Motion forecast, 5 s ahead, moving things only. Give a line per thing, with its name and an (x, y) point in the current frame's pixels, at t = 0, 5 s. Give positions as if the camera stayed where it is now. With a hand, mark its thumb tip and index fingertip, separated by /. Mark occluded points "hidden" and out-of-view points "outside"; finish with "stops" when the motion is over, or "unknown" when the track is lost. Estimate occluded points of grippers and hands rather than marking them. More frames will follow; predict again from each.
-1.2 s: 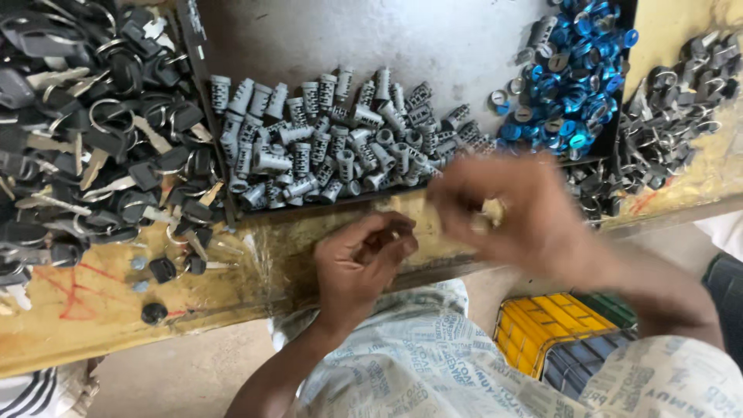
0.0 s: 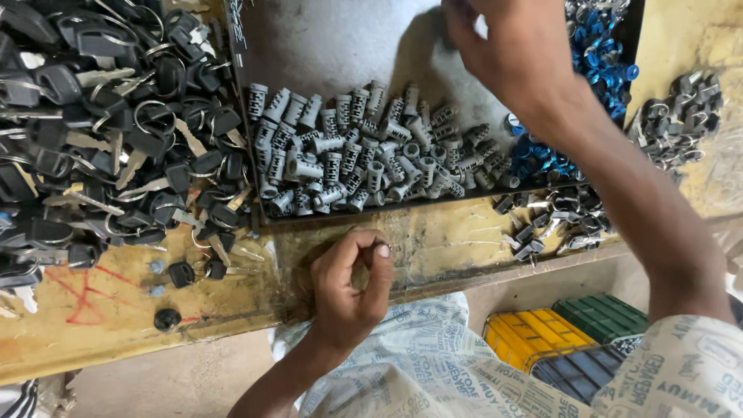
left hand: (382, 248)/(385, 252) (385, 227)/(389, 228)

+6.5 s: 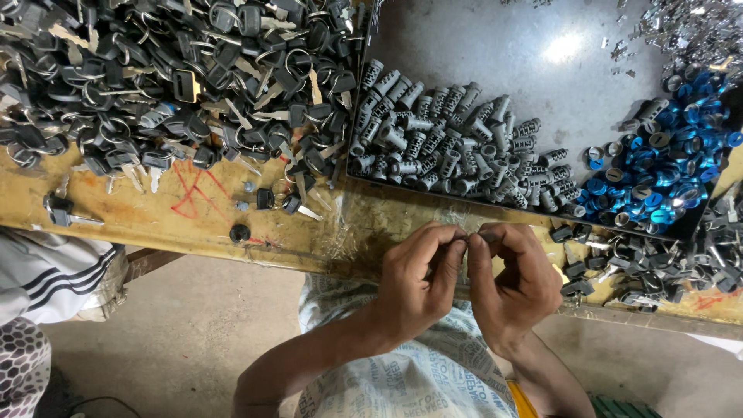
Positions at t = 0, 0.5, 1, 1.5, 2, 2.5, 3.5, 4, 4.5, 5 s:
grey lock cylinder: hidden hidden hidden hidden hidden hidden hidden (498, 78) (476, 255) (474, 263)
left hand: (463, 245)/(463, 238) (450, 242)/(461, 238) (452, 245)/(461, 238) (460, 249)/(469, 246) (466, 248)/(475, 242) (462, 246)/(472, 241) (448, 239)/(453, 243) (450, 238)/(453, 246) (452, 242)/(457, 255) (456, 252)/(459, 258)
right hand: (479, 233)/(489, 227) (465, 245)/(475, 242) (468, 248)/(477, 246) (476, 254)/(483, 252) (483, 254)/(494, 252) (477, 252)/(490, 251) (512, 104)/(515, 90) (506, 81)/(501, 68) (484, 262)/(487, 235) (503, 267)/(478, 244)

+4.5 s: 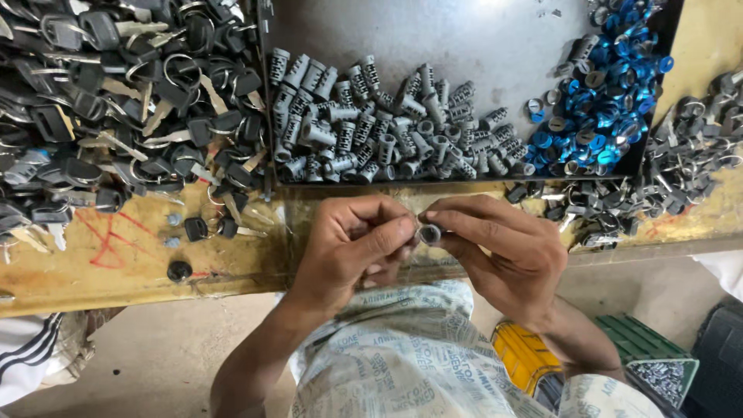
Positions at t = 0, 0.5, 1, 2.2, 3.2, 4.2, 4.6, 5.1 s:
grey lock cylinder: (430, 235) (431, 241) (423, 241) (396, 223) (398, 222) (425, 252) (437, 234) (415, 218)
blue lock cap: hidden hidden hidden hidden (509, 80) (458, 192) (440, 232) (419, 215)
left hand: (402, 227)/(410, 239) (408, 236)/(414, 240) (411, 239)/(402, 242) (399, 223)/(398, 219) (400, 223)/(398, 216) (440, 273)/(440, 257) (442, 237)/(449, 230) (424, 217)/(426, 207)
right hand: (439, 238)/(435, 212) (461, 237)/(431, 221) (437, 247)/(422, 224) (536, 69)/(534, 70) (513, 89)/(519, 68) (423, 285)/(447, 261) (464, 249)/(465, 231) (482, 216)/(494, 194)

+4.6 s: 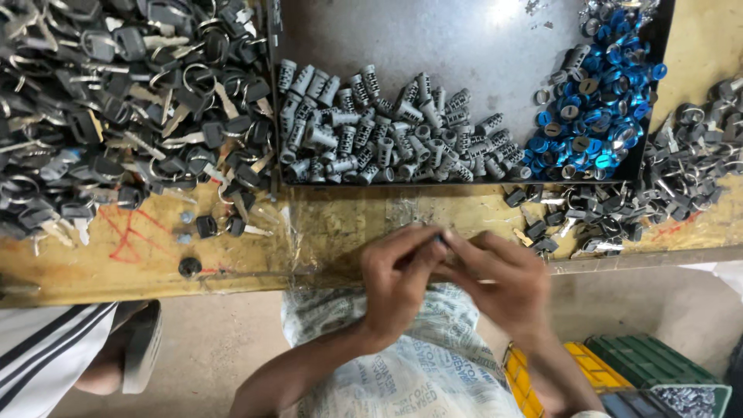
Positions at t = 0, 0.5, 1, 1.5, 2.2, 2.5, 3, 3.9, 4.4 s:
grey lock cylinder: (439, 240) (417, 224) (418, 219) (413, 218) (419, 227) (416, 229) (422, 228) (440, 221) (437, 220)
blue lock cap: (442, 238) (421, 221) (422, 216) (415, 215) (422, 224) (419, 226) (427, 223) (447, 219) (443, 220)
black-headed keys on a ring: hidden (482, 207) (526, 222) (425, 260) (442, 242) (439, 239) (435, 230) (451, 213) (447, 213)
left hand: (443, 243)/(451, 236) (426, 223)/(428, 213) (426, 220)/(425, 208) (418, 221)/(420, 207) (426, 230)/(428, 214) (421, 232)/(430, 222) (425, 227)/(427, 212) (454, 234)/(451, 207) (442, 221)/(436, 205)
right hand: (467, 256)/(466, 237) (485, 225)/(497, 202) (558, 210)/(549, 208) (450, 248)/(437, 236) (466, 216)/(463, 220) (463, 216)/(461, 219) (445, 231)/(445, 217) (569, 5)/outside (577, 20)/(581, 6)

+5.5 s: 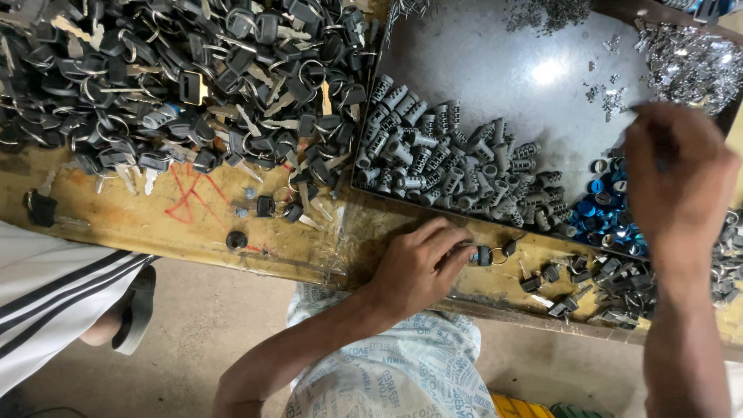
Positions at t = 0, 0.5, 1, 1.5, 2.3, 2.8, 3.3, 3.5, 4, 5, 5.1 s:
left hand: (471, 252)/(470, 238) (489, 261)/(495, 246) (463, 251)/(471, 248) (455, 249)/(457, 251) (450, 246)/(450, 250) (470, 261)/(472, 261) (476, 259)/(475, 256) (477, 259)/(475, 257) (468, 264)/(469, 268) (446, 248)/(454, 254) (453, 254)/(462, 262)
right hand: (637, 134)/(630, 123) (515, 256)/(548, 232) (468, 259)/(486, 249) (571, 215)/(572, 201) (555, 97)/(551, 100) (494, 254)/(500, 250) (494, 257)/(500, 253) (496, 257)/(500, 254) (525, 200)/(521, 179) (476, 209)/(484, 196) (471, 258)/(483, 249)

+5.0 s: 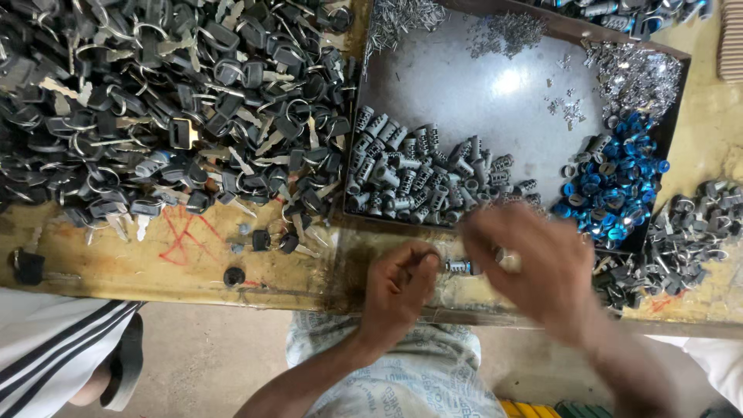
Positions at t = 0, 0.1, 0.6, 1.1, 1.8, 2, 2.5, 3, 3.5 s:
grey lock cylinder: hidden hidden hidden hidden hidden hidden (475, 139) (459, 271) (447, 267)
left hand: (434, 262)/(442, 267) (441, 267)/(451, 274) (445, 268)/(456, 271) (442, 268)/(448, 271) (420, 262)/(423, 265) (423, 261)/(426, 268) (414, 252)/(421, 261) (442, 257)/(445, 269) (435, 266)/(427, 271)
right hand: (458, 222)/(464, 210) (459, 270)/(468, 260) (468, 272)/(478, 271) (452, 274)/(452, 254) (453, 130)/(449, 112) (442, 141)/(441, 120) (483, 134)/(471, 130) (459, 276)/(471, 251) (450, 282)/(458, 259)

